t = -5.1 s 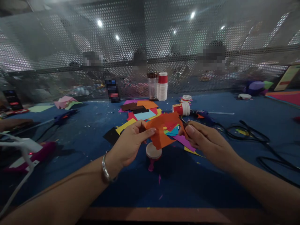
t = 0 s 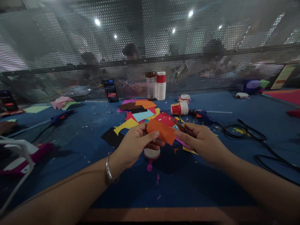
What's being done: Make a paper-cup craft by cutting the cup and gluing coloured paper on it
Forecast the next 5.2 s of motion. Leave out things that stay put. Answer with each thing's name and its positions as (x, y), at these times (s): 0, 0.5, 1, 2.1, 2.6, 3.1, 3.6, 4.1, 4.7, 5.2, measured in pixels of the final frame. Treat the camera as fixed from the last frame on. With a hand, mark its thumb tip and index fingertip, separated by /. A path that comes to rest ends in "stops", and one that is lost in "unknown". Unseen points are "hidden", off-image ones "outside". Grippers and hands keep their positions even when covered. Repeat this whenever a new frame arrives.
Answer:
orange paper piece: (162, 131) (159, 128) (158, 135) (166, 141) (166, 142) (166, 146) (170, 145) (170, 144) (167, 147) (161, 138)
small dark scissors: (183, 128) (180, 134) (178, 144) hidden hidden hidden hidden hidden hidden (177, 145)
left hand: (163, 132)/(161, 130) (156, 123)/(153, 128) (156, 127)/(149, 126) (170, 144)/(168, 143) (169, 145)/(168, 145) (168, 141)/(168, 144) (167, 144)/(169, 146) (166, 140)/(166, 143) (165, 159)/(164, 152) (161, 135)/(161, 137)
right hand: (172, 132)/(182, 139) (171, 138)/(177, 144) (178, 148)/(178, 143) (174, 141)/(177, 148) (173, 140)/(178, 145) (171, 143)/(175, 147) (165, 153)/(170, 156) (164, 152)/(169, 157) (169, 158)/(174, 160) (170, 148)/(169, 136)

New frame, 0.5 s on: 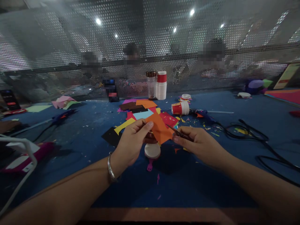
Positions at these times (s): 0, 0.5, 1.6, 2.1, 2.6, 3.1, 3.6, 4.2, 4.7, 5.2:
orange paper piece: (160, 128) (158, 135) (166, 141) (166, 142) (167, 146) (171, 145) (170, 144) (167, 147) (161, 138) (168, 141)
small dark scissors: (181, 134) (178, 144) hidden hidden hidden hidden hidden hidden (177, 145) hidden
left hand: (157, 123)/(153, 128) (157, 127)/(149, 126) (171, 144)/(169, 143) (169, 145)/(169, 145) (169, 141)/(168, 144) (167, 144)/(169, 146) (167, 140)/(167, 143) (165, 159)/(165, 152) (162, 135)/(161, 137) (169, 141)/(170, 144)
right hand: (172, 138)/(177, 144) (178, 148)/(179, 143) (175, 141)/(177, 148) (173, 140)/(178, 145) (172, 143)/(176, 147) (166, 153)/(171, 156) (165, 152)/(170, 157) (169, 158)/(174, 160) (170, 148)/(170, 136) (175, 142)/(174, 144)

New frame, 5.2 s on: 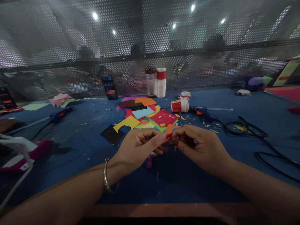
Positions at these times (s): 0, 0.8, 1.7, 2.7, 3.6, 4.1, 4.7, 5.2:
orange paper piece: (168, 138) (166, 135) (167, 138) (168, 143) (165, 136) (165, 117) (170, 120) (165, 120)
left hand: (168, 138)/(169, 141) (167, 140)/(167, 137) (167, 142)/(168, 140) (167, 146)/(165, 153) (166, 139)/(161, 145) (167, 118)/(161, 125) (170, 120)/(168, 126) (164, 120)/(160, 119)
right hand: (175, 139)/(173, 141) (170, 138)/(172, 135) (170, 138)/(172, 140) (170, 141)/(171, 145) (170, 137)/(173, 143) (167, 115)/(174, 123) (172, 116)/(179, 127) (172, 119)/(178, 127)

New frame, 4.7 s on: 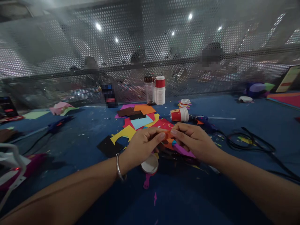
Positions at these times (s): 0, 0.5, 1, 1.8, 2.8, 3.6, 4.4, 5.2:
orange paper piece: (169, 134) (163, 134) (156, 126) (149, 125) (152, 127) (157, 130) (157, 132) (157, 133)
small dark scissors: (176, 156) (176, 156) (177, 153) (174, 134) (172, 138) (174, 139) (174, 143) (174, 143)
left hand: (168, 135)/(167, 141) (161, 134)/(158, 133) (158, 129)/(152, 130) (150, 128)/(150, 127) (153, 131)/(151, 129) (161, 135)/(159, 131) (163, 136)/(162, 131) (163, 136)/(162, 132)
right hand: (171, 130)/(178, 142) (171, 133)/(177, 141) (179, 161)/(182, 159) (175, 139)/(180, 139) (170, 132)/(175, 143) (172, 132)/(171, 143) (169, 134)/(173, 146) (168, 135)/(174, 147)

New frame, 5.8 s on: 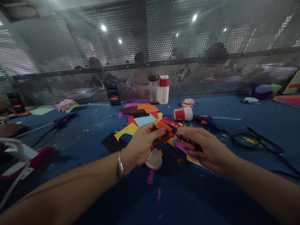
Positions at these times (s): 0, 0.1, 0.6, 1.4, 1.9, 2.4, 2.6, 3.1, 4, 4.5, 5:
orange paper piece: (163, 127) (163, 127) (163, 127) (163, 127) (163, 127) (164, 128) (164, 127) (164, 127) (163, 128) (164, 129) (166, 133)
left hand: (171, 129)/(168, 128) (171, 129)/(168, 129) (170, 129)/(167, 129) (171, 130)/(168, 130) (172, 130)/(167, 131) (173, 132)/(169, 133) (172, 131)/(169, 131) (170, 131)/(166, 131) (170, 132)/(166, 131) (171, 134)/(168, 133) (172, 137)/(169, 137)
right hand: (176, 128)/(178, 140) (177, 128)/(177, 140) (176, 129)/(177, 141) (176, 129)/(180, 141) (176, 129)/(179, 142) (176, 129)/(182, 143) (177, 129)/(180, 143) (176, 130)/(180, 143) (175, 131)/(181, 145) (175, 131)/(180, 146) (175, 132)/(179, 147)

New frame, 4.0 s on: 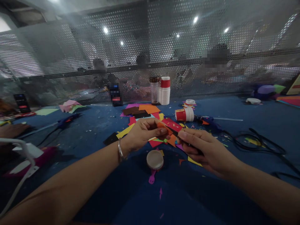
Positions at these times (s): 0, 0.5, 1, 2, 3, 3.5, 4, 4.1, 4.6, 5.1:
orange paper piece: (165, 128) (165, 129) (167, 133) (169, 137) (172, 146) (174, 134) (176, 132) (176, 132) (161, 125) (157, 122)
small dark scissors: (181, 138) (181, 139) (180, 139) (178, 138) (176, 137) (186, 133) (190, 131) (188, 131) (180, 133) (178, 136)
left hand: (171, 132)/(168, 132) (172, 135)/(169, 134) (174, 137)/(170, 137) (175, 142)/(172, 142) (172, 158)/(171, 156) (171, 138)/(169, 136) (173, 135)/(170, 132) (171, 133)/(169, 131) (159, 128)/(163, 124) (157, 125)/(160, 121)
right hand: (177, 131)/(182, 145) (176, 132)/(181, 146) (176, 132)/(180, 147) (173, 132)/(181, 147) (171, 146)/(173, 146) (179, 140)/(182, 141) (182, 137)/(187, 140) (180, 138)/(187, 142) (179, 131)/(178, 145) (178, 133)/(177, 149)

